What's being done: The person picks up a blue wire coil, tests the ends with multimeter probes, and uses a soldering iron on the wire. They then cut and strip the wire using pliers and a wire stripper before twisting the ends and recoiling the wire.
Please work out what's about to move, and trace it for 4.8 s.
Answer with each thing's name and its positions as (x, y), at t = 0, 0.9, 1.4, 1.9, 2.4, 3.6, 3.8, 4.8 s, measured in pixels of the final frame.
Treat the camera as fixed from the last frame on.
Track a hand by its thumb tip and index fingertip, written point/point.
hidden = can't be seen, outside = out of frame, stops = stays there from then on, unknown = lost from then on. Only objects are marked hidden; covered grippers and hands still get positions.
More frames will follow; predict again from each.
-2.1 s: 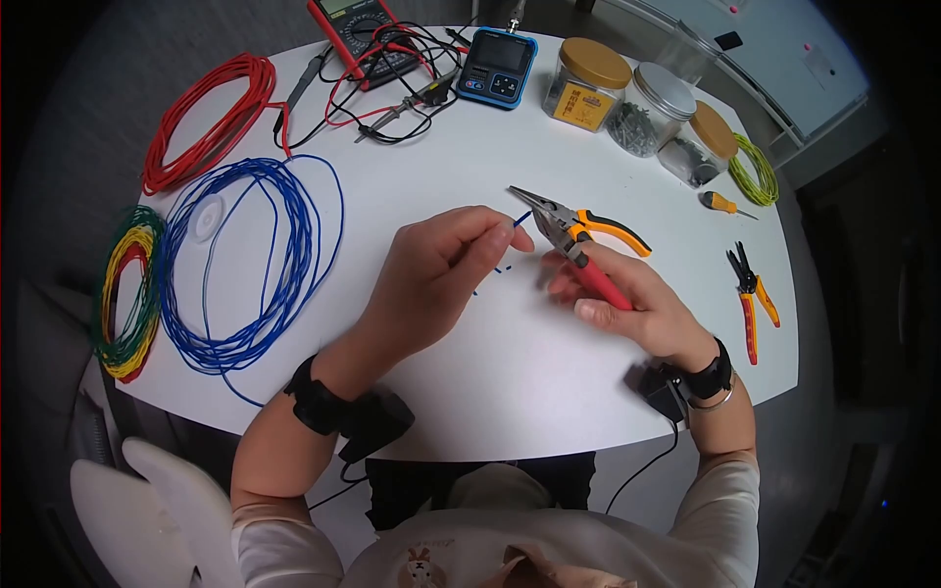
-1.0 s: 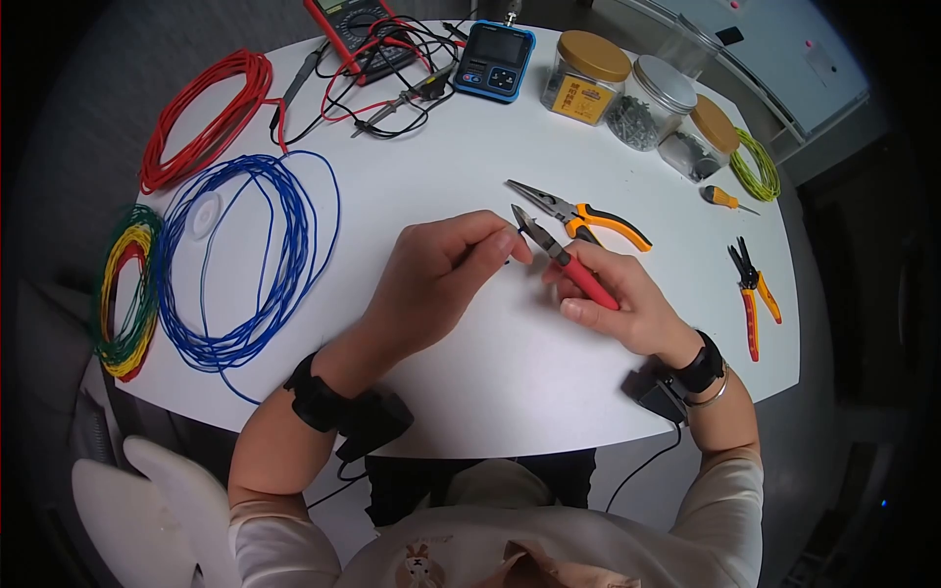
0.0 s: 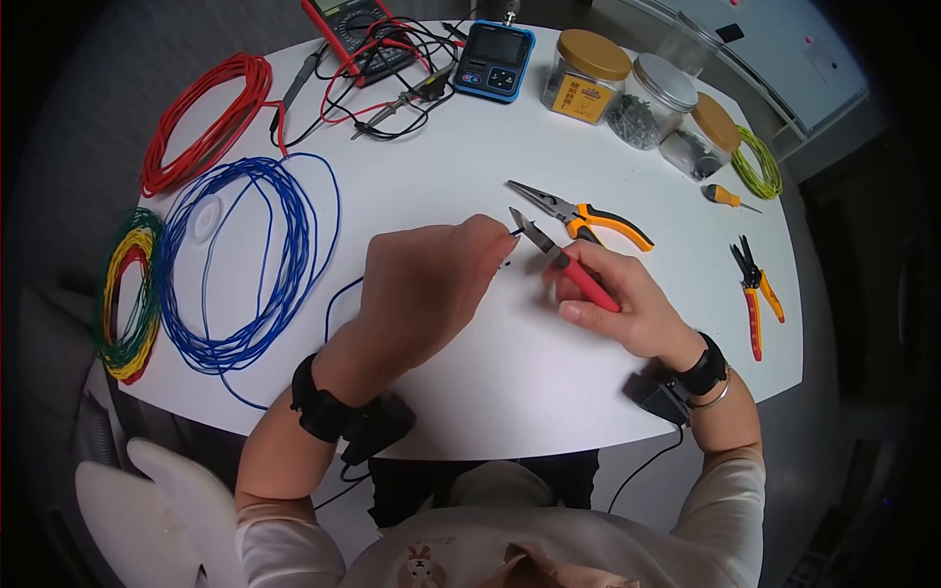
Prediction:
left hand: (500, 243)/(490, 249) (495, 257)/(481, 260) (494, 245)/(498, 267) (492, 252)/(486, 249) (490, 238)/(498, 275) (488, 253)/(497, 238) (481, 263)/(497, 238) (502, 248)/(507, 281)
right hand: (561, 314)/(554, 280) (559, 316)/(552, 280) (561, 316)/(558, 289) (562, 315)/(554, 285) (557, 313)/(554, 286) (560, 319)/(547, 290) (559, 323)/(551, 300) (561, 312)/(560, 285)

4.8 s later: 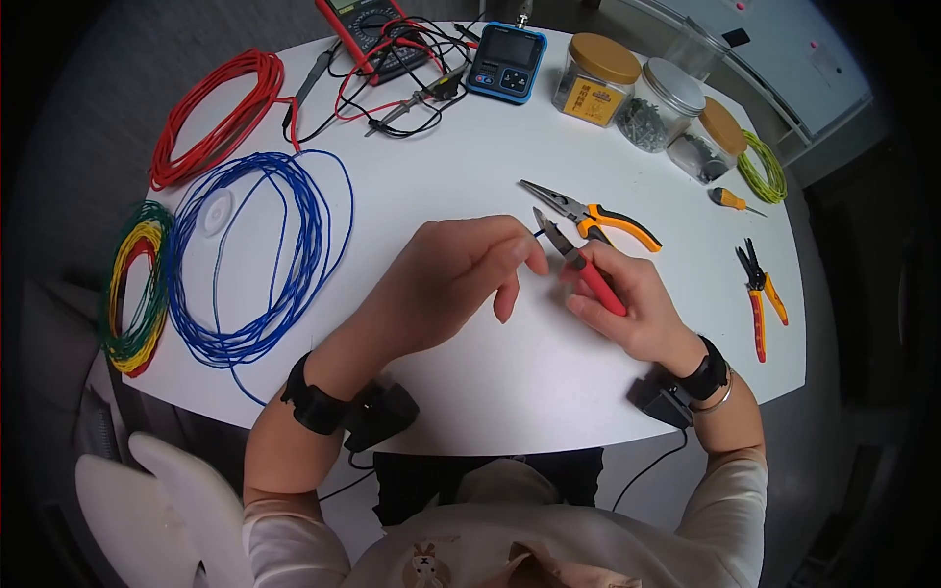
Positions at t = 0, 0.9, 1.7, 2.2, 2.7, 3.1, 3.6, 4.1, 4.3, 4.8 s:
left hand: (519, 243)/(522, 276) (509, 231)/(514, 242) (513, 233)/(521, 251) (500, 248)/(507, 235) (502, 234)/(505, 248) (504, 251)/(507, 242) (510, 251)/(509, 245) (496, 255)/(501, 252) (498, 254)/(501, 246) (507, 239)/(505, 249)
right hand: (573, 308)/(572, 282) (576, 312)/(562, 269) (573, 314)/(566, 289) (570, 316)/(561, 283) (570, 314)/(570, 289) (568, 313)/(564, 284) (569, 318)/(572, 302) (570, 315)/(564, 288) (569, 318)/(565, 297) (567, 320)/(570, 301)

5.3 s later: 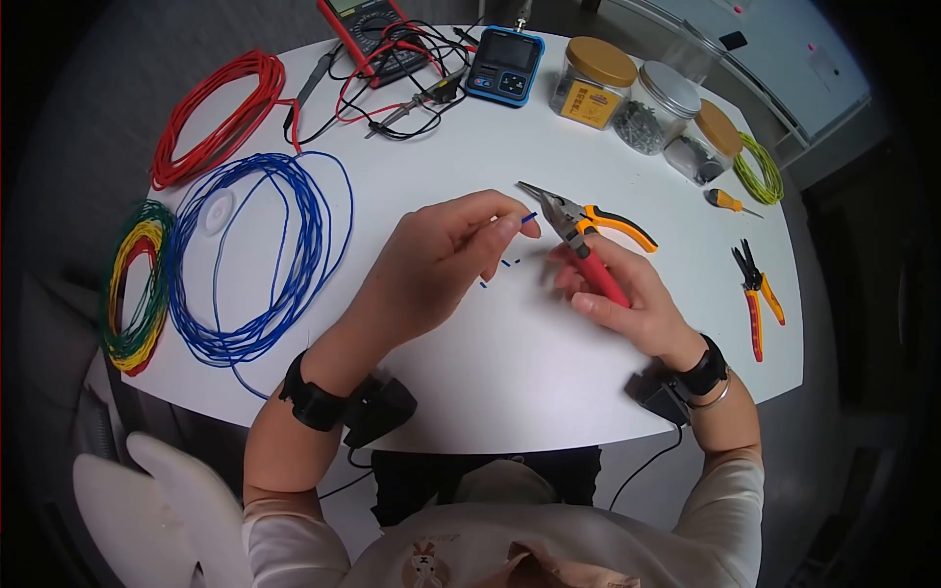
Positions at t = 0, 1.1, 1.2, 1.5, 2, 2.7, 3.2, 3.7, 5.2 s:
red-handled diagonal cutters: (585, 254) (580, 262) (580, 262) (576, 266) (577, 264) (663, 245) (694, 274) (685, 244) (685, 242)
orange and black needle-nose pliers: (585, 218) (585, 218) (585, 218) (585, 218) (585, 218) (585, 218) (585, 218) (585, 218) (784, 216)
blue wire coil: (251, 262) (249, 262) (250, 261) (250, 262) (239, 269) (233, 293) (234, 299) (226, 301) (262, 260)
left hand: (512, 221)/(524, 242) (510, 228)/(520, 243) (510, 229)/(516, 232) (502, 245)/(508, 230) (504, 236)/(495, 236) (501, 230)/(500, 232) (478, 207)/(487, 208) (489, 206)/(496, 215) (502, 231)/(503, 242)
right hand: (574, 303)/(561, 260) (568, 313)/(558, 282) (570, 313)/(557, 283) (567, 316)/(560, 291) (572, 315)/(552, 281) (674, 302)/(688, 245) (702, 317)/(718, 288) (686, 281)/(707, 257) (780, 231)/(787, 221)

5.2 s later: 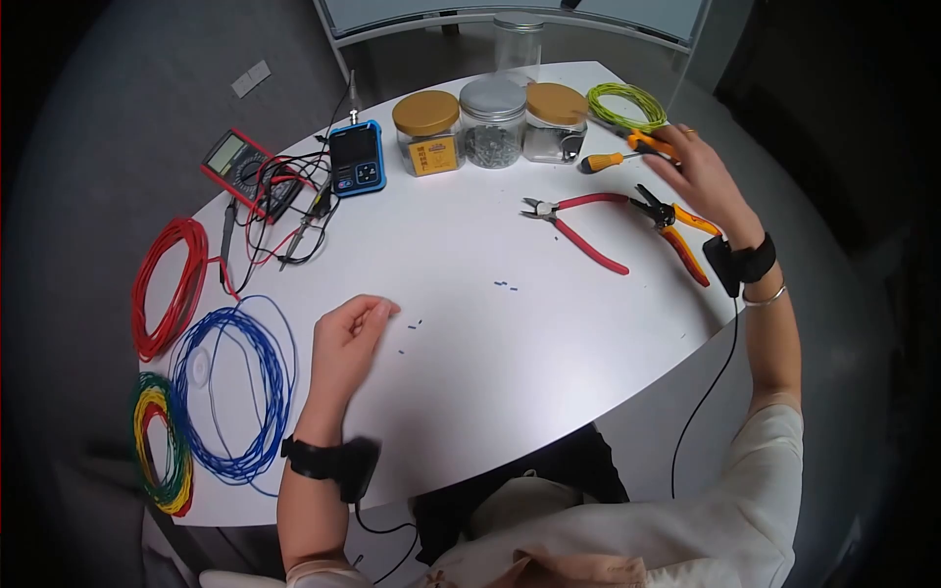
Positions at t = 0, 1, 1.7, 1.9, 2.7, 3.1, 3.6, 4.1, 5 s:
red-handled diagonal cutters: (578, 220) (578, 220) (578, 220) (578, 220) (578, 220) (578, 220) (578, 220) (578, 220) (690, 180)
orange and black needle-nose pliers: (645, 143) (679, 166) hidden hidden (679, 198) stops
small orange screwdriver: (607, 160) (607, 160) (607, 160) (601, 143) (747, 261) (715, 257) (689, 207) (668, 198) (668, 198)
blue wire coil: (231, 394) (240, 370) (232, 378) (230, 379) (237, 380) (234, 384) (234, 385) (231, 384) (226, 387)
right hand: (645, 159)/(655, 144) (683, 178)/(692, 170) (624, 164)/(612, 146) (606, 161)/(596, 155) (752, 268)/(754, 259) (724, 268)/(727, 257) (704, 213)/(705, 204) (607, 241)/(622, 230) (696, 200)/(703, 199)

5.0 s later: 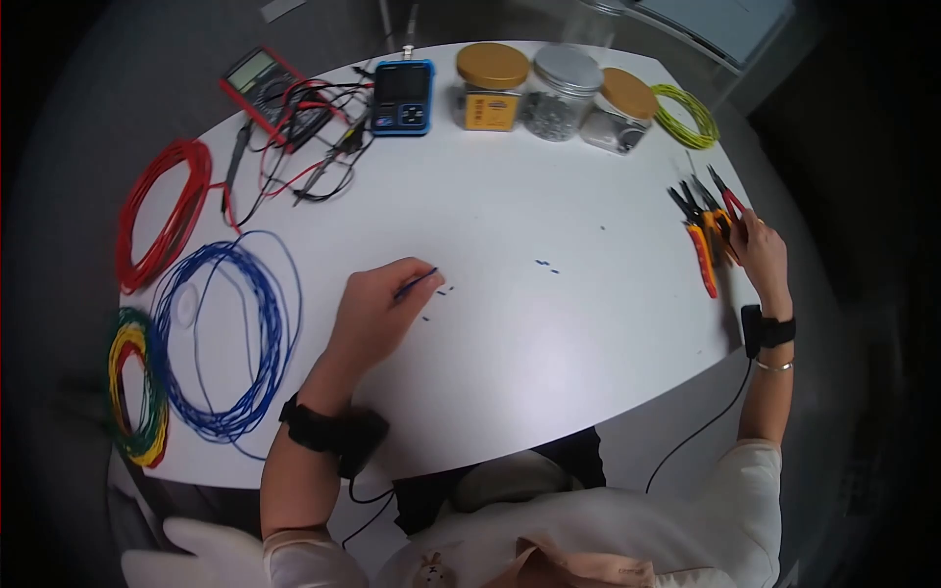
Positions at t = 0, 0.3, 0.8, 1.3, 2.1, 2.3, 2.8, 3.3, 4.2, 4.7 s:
blue wire coil: (221, 341) (213, 348) (207, 362) (193, 463) (191, 478) (197, 432) (206, 453) (160, 430) (139, 407) (528, 421)
left hand: (435, 281)/(433, 281) (431, 282)/(430, 284) (428, 284)/(434, 281) (466, 432)/(458, 392) (211, 473)/(190, 422) (210, 453)/(207, 426) (236, 459)/(223, 441) (168, 419)/(153, 412) unknown
right hand: (738, 225)/(745, 226) (726, 227)/(733, 226) (702, 248)/(710, 247) (492, 420)/(480, 389) (350, 470)/(343, 470) (360, 474)/(352, 474) (419, 469)/(398, 463) (441, 447)/(417, 446) (839, 335)/(814, 304) unknown

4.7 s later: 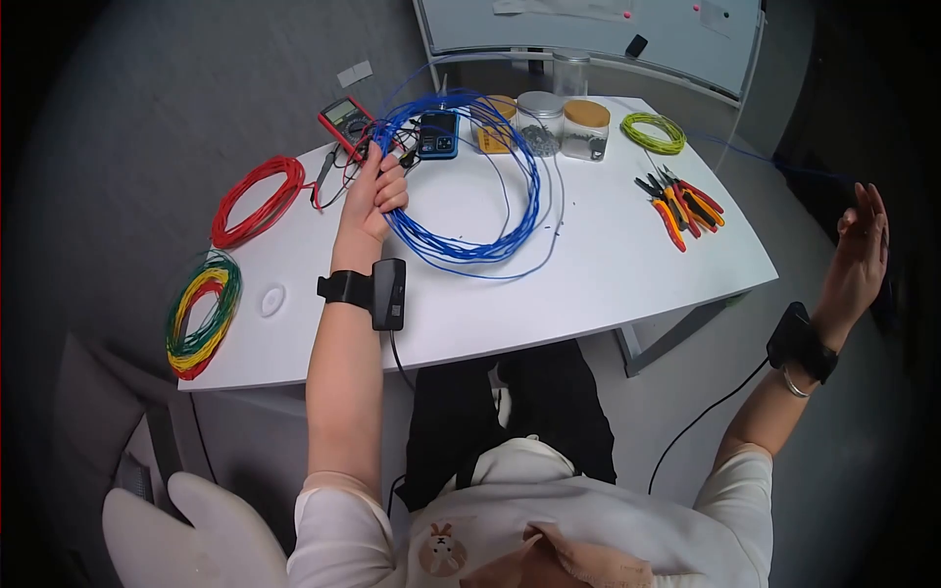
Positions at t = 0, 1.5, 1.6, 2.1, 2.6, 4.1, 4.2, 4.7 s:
blue wire coil: (457, 179) (338, 289) (301, 301) (350, 286) (347, 282) (433, 235) (438, 233) (463, 225)
left hand: (370, 142)/(382, 166) (283, 67)/(292, 20) (342, 60)/(363, 10) (317, 136)/(319, 108) (200, 26)/(227, 40) (210, 167)/(223, 165) (243, 175)/(259, 159) (328, 219)/(343, 186)

